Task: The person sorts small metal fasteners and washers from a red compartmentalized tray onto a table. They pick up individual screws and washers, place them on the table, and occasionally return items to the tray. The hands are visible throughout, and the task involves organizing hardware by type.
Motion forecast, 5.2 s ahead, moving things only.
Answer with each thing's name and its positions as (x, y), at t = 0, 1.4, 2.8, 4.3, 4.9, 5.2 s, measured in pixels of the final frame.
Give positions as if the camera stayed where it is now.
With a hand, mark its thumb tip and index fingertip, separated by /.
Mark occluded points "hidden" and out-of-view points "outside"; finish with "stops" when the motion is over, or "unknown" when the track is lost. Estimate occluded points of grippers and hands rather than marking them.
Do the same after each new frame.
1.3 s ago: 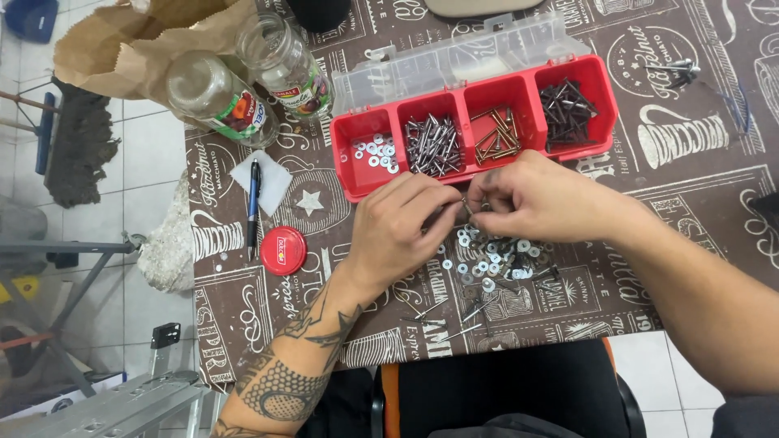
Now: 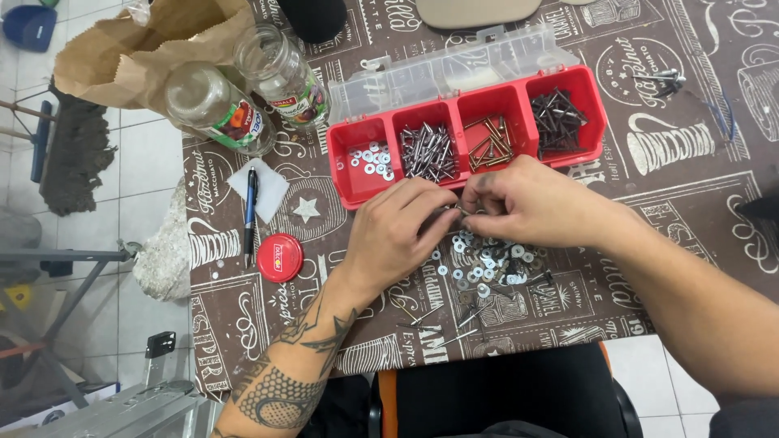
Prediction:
brass screw: (459, 208) (481, 163) hidden hidden hidden hidden
black screw: hidden hidden (495, 224) (555, 105) hidden hidden
left hand: (455, 209)/(456, 199) (447, 205)/(447, 201) (463, 236)/(457, 232) (465, 231)/(460, 223) (459, 224)/(461, 221) (461, 215)/(457, 205)
right hand: (468, 223)/(481, 221) (502, 154)/(499, 142) (499, 247)/(513, 233) (573, 101)/(576, 104) (480, 229)/(480, 208) (469, 225)/(471, 211)

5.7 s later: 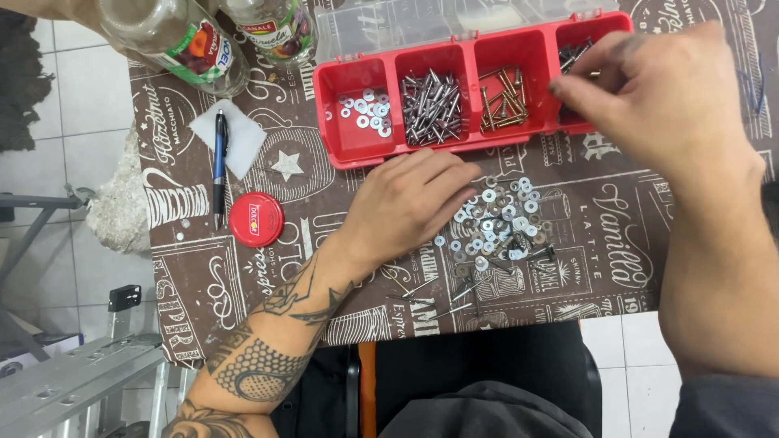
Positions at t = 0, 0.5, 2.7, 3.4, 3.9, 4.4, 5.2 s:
dark screw: hidden hidden (475, 183) (477, 153) hidden hidden hidden
left hand: (473, 192)/(476, 174) (465, 189)/(463, 184) (460, 181)/(463, 167) (460, 166)/(450, 153) (451, 167)/(446, 167) (456, 172)/(443, 175) (460, 184)/(451, 184)
right hand: (558, 77)/(580, 76) (500, 185)/(521, 182) (481, 198)/(480, 180) (493, 140)/(499, 130) unknown

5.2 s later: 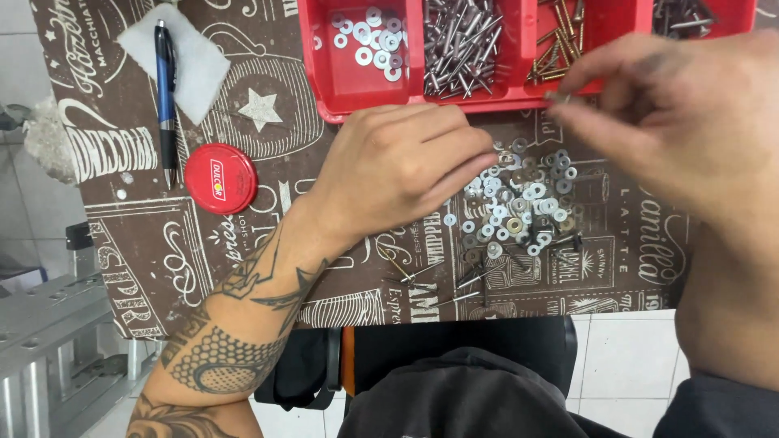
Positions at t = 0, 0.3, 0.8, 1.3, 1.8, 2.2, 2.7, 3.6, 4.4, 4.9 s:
short brass screw: (560, 97) (556, 75) (557, 77) (557, 77) (557, 77) hidden hidden hidden hidden hidden
dull grey washer: hidden hidden hidden (504, 161) (367, 49) (369, 78) stops
silver washer: hidden hidden hidden hidden hidden (491, 148) (358, 30) hidden hidden hidden
silver washer: hidden hidden hidden hidden (444, 201) (444, 201) (446, 200) (478, 170) hidden hidden
silver nail: (422, 270) (422, 270) (422, 270) (422, 270) (422, 270) (422, 270) (422, 270) (422, 270) (422, 270) (438, 251)
left hand: (495, 153)/(483, 152) (489, 172)/(484, 166) (476, 205)/(469, 189) (500, 179)/(490, 171) (391, 42)/(368, 51) (491, 166)/(493, 147) (365, 26)/(360, 28) (479, 159)/(472, 161) (450, 250)/(394, 239) (416, 243)/(396, 247)
right hand: (554, 107)/(569, 92) (553, 78)/(563, 53) (503, 190)/(505, 171) (501, 186)/(502, 170) (478, 178)/(474, 154) (490, 153)/(501, 147) (463, 216)/(463, 197) (489, 175)/(488, 152) unknown

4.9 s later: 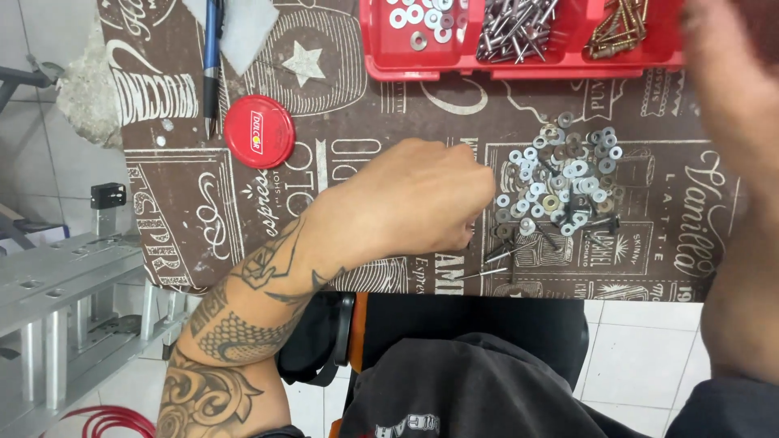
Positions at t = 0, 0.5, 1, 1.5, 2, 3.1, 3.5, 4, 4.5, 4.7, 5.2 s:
silver nail: (472, 226) (544, 97) (574, 59) hidden hidden hidden hidden hidden hidden hidden hidden
silver nail: (498, 257) (498, 257) (498, 257) (546, 252) hidden hidden hidden hidden hidden hidden hidden
silver washer: hidden hidden hidden hidden hidden hidden hidden hidden hidden (552, 127) (559, 96)
left hand: (449, 218)/(430, 219) (533, 115)/(527, 128) (555, 93)/(557, 93) (547, 259)/(505, 246) (498, 239)/(487, 234) (554, 151)/(548, 136) (521, 187)/(516, 156) (546, 162)/(537, 131) (541, 173)/(532, 160) (560, 139)/(549, 121) (559, 96)/(564, 80)
right hand: (697, 13)/(681, 15) (540, 153)/(554, 109) (590, 70)/(623, 59) (558, 23)/(570, 32) (537, 65)/(554, 44) (567, 79)/outside (571, 74)/(580, 36) (573, 77)/(573, 65) (559, 89)/(551, 72) (550, 97)/(541, 81) (550, 108)/(546, 88)

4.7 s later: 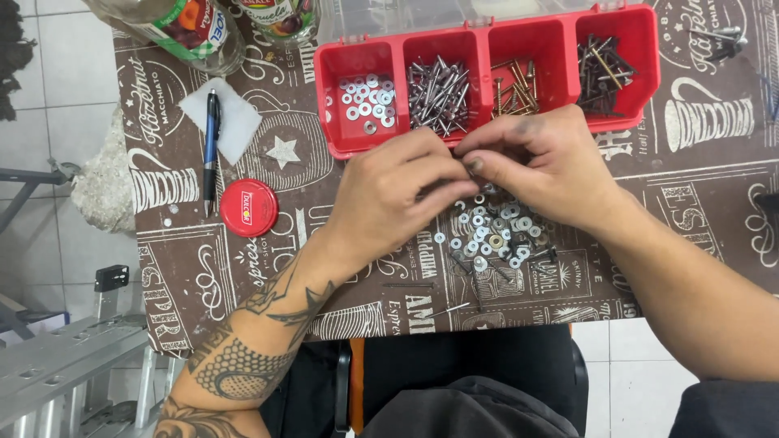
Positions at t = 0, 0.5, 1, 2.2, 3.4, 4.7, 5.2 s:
silver washer: (469, 180) (467, 158) (433, 126) (389, 96) hidden hidden hidden
left hand: (476, 189)/(466, 176) (462, 159)/(463, 148) (427, 131)/(431, 122) (388, 93)/(384, 103) (471, 235)/(469, 220) (477, 222)/(475, 213) (475, 190)/(474, 189)
right hand: (466, 159)/(459, 147) (467, 166)/(461, 152) (469, 156)/(466, 154) (446, 247)/(438, 215) (468, 198)/(468, 186) (474, 198)/(477, 189) (472, 197)/(480, 192)

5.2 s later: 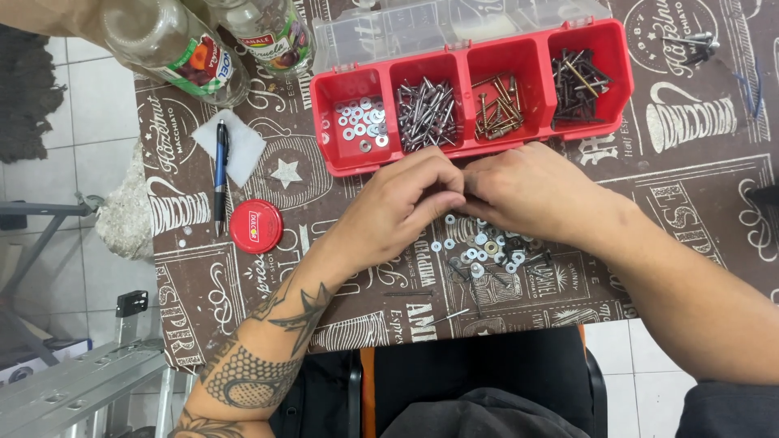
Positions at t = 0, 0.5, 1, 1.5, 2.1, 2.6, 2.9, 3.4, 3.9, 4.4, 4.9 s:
silver washer: (464, 195) (440, 162) (363, 111) hidden hidden hidden hidden hidden hidden hidden hidden
silver washer: hidden hidden hidden hidden hidden (447, 192) (443, 198) (432, 168) (376, 111) hidden hidden
left hand: (461, 198)/(462, 196) (437, 158)/(432, 149) (357, 109)/(356, 109) (399, 132)/(393, 137) (428, 167)/(427, 162) (445, 196)/(449, 183) (444, 206)/(454, 189) (429, 172)/(430, 164) (373, 110)/(371, 108) (379, 113)/(377, 116) (388, 119)/(386, 122)
right hand: (465, 206)/(473, 200) (458, 205)/(458, 195) (461, 203)/(461, 190) (457, 233)/(460, 222) (448, 245)/(456, 237) (443, 200)/(454, 185) (444, 208)/(448, 194) (442, 208)/(443, 164) (428, 263)/(430, 267) (455, 269)/(451, 265) (473, 280)/(467, 271)

